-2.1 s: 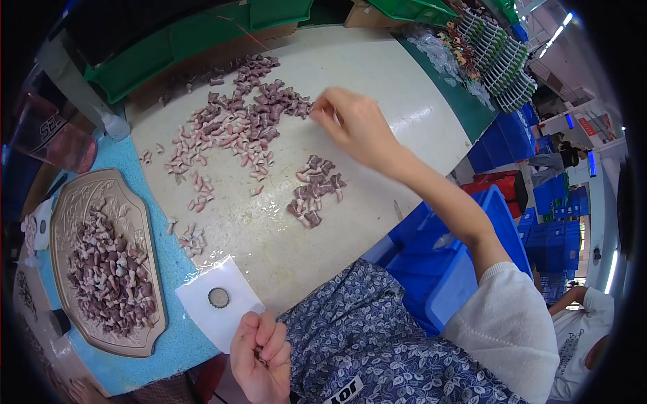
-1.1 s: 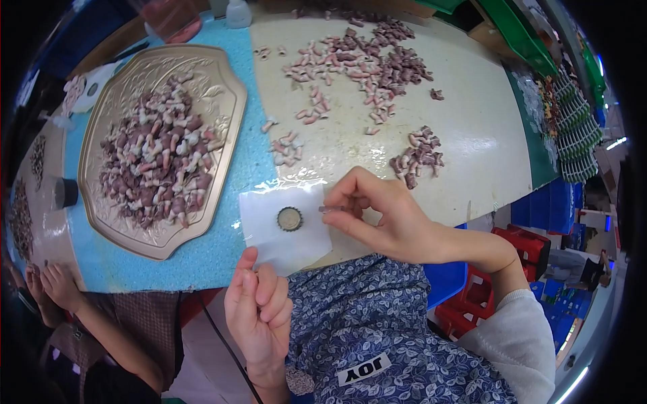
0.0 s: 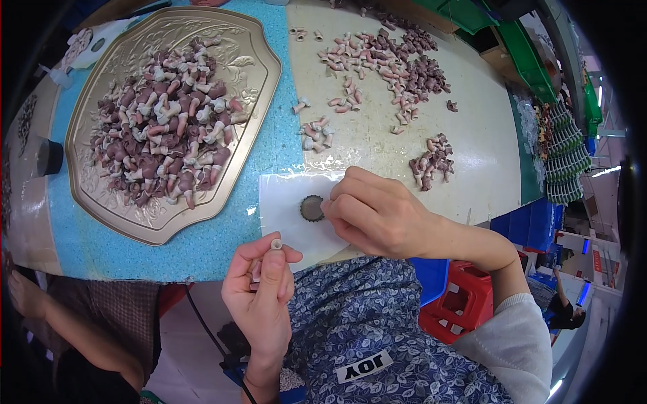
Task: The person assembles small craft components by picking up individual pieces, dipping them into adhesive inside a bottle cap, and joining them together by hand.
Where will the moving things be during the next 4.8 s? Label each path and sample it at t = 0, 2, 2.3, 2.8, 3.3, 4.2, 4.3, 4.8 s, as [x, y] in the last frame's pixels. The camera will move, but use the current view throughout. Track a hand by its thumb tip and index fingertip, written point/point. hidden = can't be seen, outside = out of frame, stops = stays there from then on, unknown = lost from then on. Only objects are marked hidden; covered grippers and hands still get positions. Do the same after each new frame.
small purple plastic piece: [452, 106] [452, 106] [452, 104] [367, 198] [328, 204] [342, 244] [339, 248] [360, 255]
small white and pink plastic piece: hidden hidden hidden [261, 253] [285, 265] [314, 247] [319, 249] [335, 258]
left hand: [273, 250]/[275, 233] [309, 256]/[329, 269] [307, 280]/[330, 270] [251, 256]/[269, 233] [265, 254]/[286, 245] [298, 247]/[310, 225] [303, 251]/[314, 228] [323, 256]/[330, 267]
right hand: [339, 216]/[341, 211] [434, 176]/[440, 174] [451, 105]/[454, 100] [370, 201]/[373, 191] [339, 214]/[340, 208] [351, 247]/[365, 235] [345, 253]/[361, 244] [359, 261]/[378, 251]

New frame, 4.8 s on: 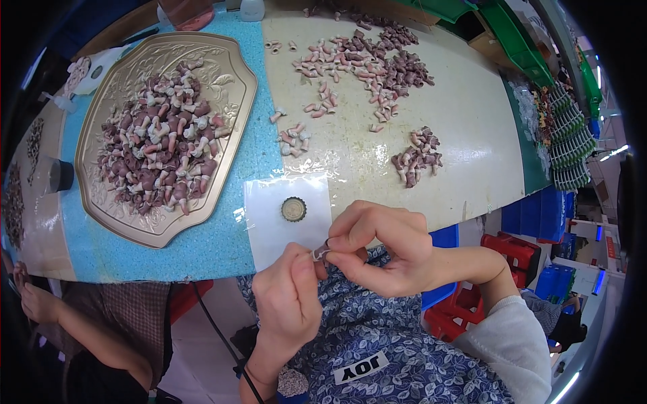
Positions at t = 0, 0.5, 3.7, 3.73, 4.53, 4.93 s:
small purple plastic piece: [322, 249] [336, 262] hidden hidden hidden hidden
small purple plastic piece: hidden hidden [311, 204] [312, 206] [313, 221] [314, 230]
small white and pink plastic piece: [314, 256] [325, 266] hidden hidden hidden hidden
small white and pink plastic piece: hidden hidden [274, 255] [277, 255] [288, 250] [288, 244]
left hand: [300, 253]/[312, 264] [319, 258]/[324, 270] [274, 260]/[274, 247] [276, 259]/[276, 247] [282, 255]/[281, 243] [286, 249]/[289, 235]
right hand: [333, 257]/[350, 247] [324, 254]/[340, 251] [330, 213]/[331, 202] [328, 214]/[328, 204] [325, 214]/[319, 208] [328, 237]/[332, 221]

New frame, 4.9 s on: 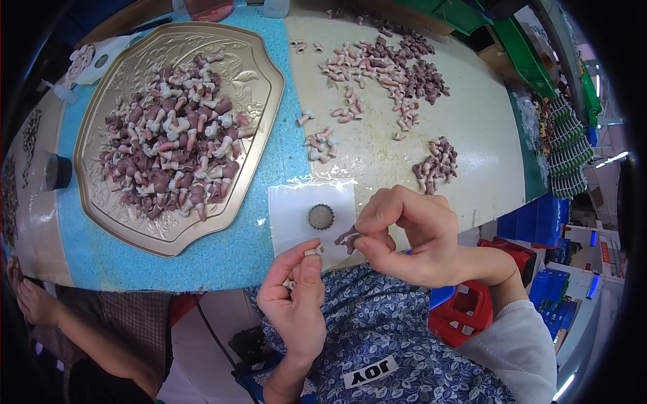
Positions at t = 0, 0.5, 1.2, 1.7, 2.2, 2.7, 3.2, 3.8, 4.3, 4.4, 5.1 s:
small purple plastic piece: [348, 238] [341, 259] [384, 247] hidden hidden hidden hidden hidden hidden hidden hidden
small purple plastic piece: hidden hidden hidden hidden [412, 87] [358, 210] [354, 221] [348, 234] [347, 249] hidden hidden
small white and pink plastic piece: [314, 251] [325, 265] [373, 249] hidden hidden hidden hidden hidden hidden hidden hidden
small white and pink plastic piece: hidden hidden hidden hidden [249, 276] [277, 252] [290, 250] [318, 244] [329, 258] hidden hidden
left hand: [313, 257]/[314, 243] [321, 267]/[317, 254] [355, 265]/[356, 278] [262, 278]/[290, 260] [241, 282]/[255, 246] [261, 261]/[276, 246] [289, 256]/[281, 243] [314, 251]/[309, 239] [321, 260]/[317, 250] [311, 256]/[308, 245] [381, 273]/[373, 271]
right hand: [360, 246]/[367, 230] [352, 263]/[370, 257] [404, 240]/[416, 239] [423, 117]/[424, 110] [411, 87]/[415, 78] [371, 217]/[375, 203] [347, 227]/[352, 220] [359, 243]/[372, 229] [359, 253]/[371, 247] [360, 254]/[364, 246] [403, 263]/[407, 264]

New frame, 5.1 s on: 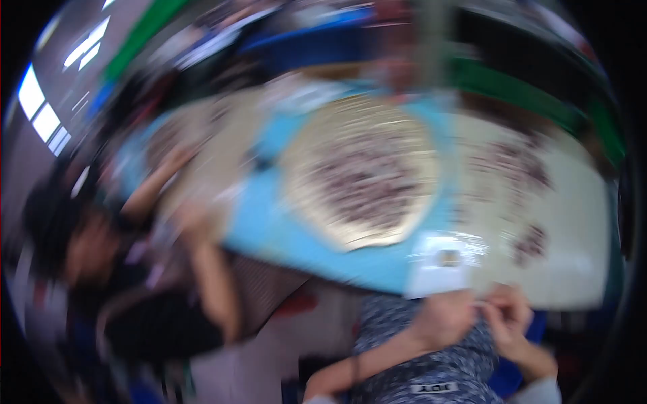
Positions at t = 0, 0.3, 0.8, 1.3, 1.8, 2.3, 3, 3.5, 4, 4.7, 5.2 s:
small purple plastic piece: hidden hidden [472, 312] [460, 305] hidden hidden hidden hidden hidden hidden hidden
small purple plastic piece: hidden hidden hidden hidden hidden [539, 185] [493, 268] [472, 258] [466, 258] [457, 259] [450, 274]
small white and pink plastic piece: hidden hidden hidden hidden hidden hidden [438, 293] [424, 285] [422, 281] [430, 276] [431, 284]
left hand: [470, 312]/[466, 308] [475, 297]/[468, 299] [463, 315]/[458, 317] [454, 303]/[447, 315] [463, 314]/[472, 305] [450, 304]/[462, 292] [433, 292]/[446, 279] [415, 286]/[425, 275] [415, 285]/[423, 283] [429, 280]/[424, 274] [433, 282]/[427, 276]
right hand: [487, 306]/[490, 306] [490, 290]/[498, 290] [479, 311]/[482, 310] [471, 308]/[476, 308] [543, 203]/[545, 199] [536, 189]/[539, 182] [502, 266]/[496, 259] [476, 262]/[476, 255] [461, 265]/[463, 257] [464, 264]/[470, 259] [458, 278]/[462, 272]

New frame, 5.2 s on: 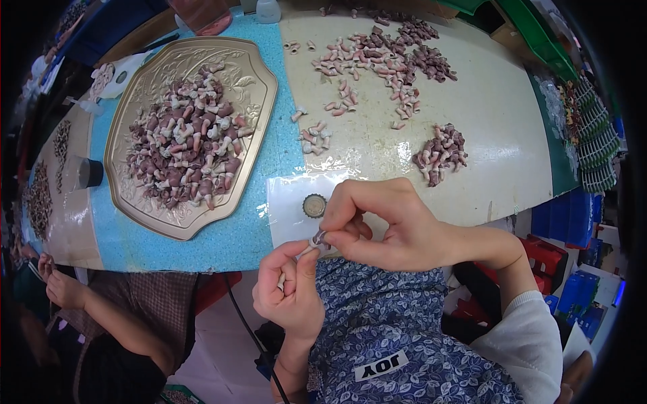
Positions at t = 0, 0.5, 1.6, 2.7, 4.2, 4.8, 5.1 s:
small purple plastic piece: hidden hidden hidden [327, 206] [328, 200] [328, 213] [322, 229]
left hand: [310, 246]/[299, 241] [312, 251]/[318, 259] [248, 264]/[259, 230] [254, 257]/[277, 251] [282, 242]/[287, 224] [287, 234]/[295, 228] [291, 238]/[299, 228]
right hand: [337, 239]/[338, 231] [339, 250]/[349, 243] [412, 82]/[408, 75] [341, 206]/[342, 201] [345, 205]/[346, 196] [339, 215]/[344, 202] [337, 234]/[338, 220]

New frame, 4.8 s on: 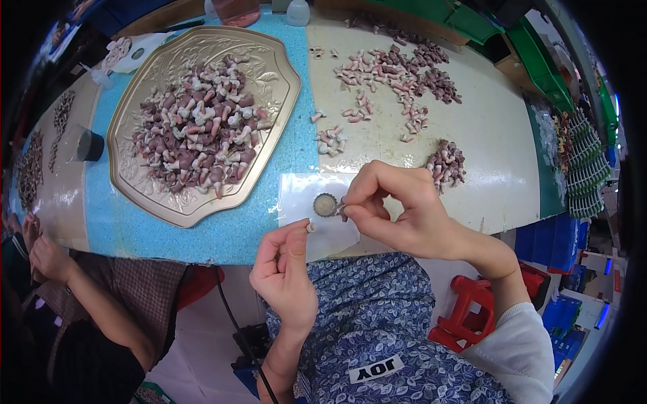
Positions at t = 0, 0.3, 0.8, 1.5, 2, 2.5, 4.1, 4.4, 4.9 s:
small purple plastic piece: [341, 211] [335, 225] [344, 237] hidden hidden hidden hidden hidden hidden
small purple plastic piece: hidden hidden hidden hidden hidden hidden [368, 214] [341, 205] hidden
small white and pink plastic piece: [309, 228] [315, 231] [326, 245] hidden hidden hidden hidden hidden hidden
small white and pink plastic piece: hidden hidden hidden hidden hidden [269, 260] [276, 249] [291, 247] [312, 245]
left hand: [295, 230]/[302, 226] [301, 234]/[308, 224] [302, 240]/[313, 238] [324, 273]/[332, 290] [328, 321]/[312, 291] [271, 266]/[263, 228] [260, 253]/[279, 235] [279, 253]/[286, 233] [308, 248]/[305, 240]
right hand: [351, 214]/[358, 202] [349, 231]/[352, 218] [360, 242]/[368, 237] [460, 182]/[467, 183] [441, 102]/[439, 95] [424, 91]/[417, 84] [373, 217]/[379, 212] [352, 212]/[357, 204] [353, 218]/[353, 206]

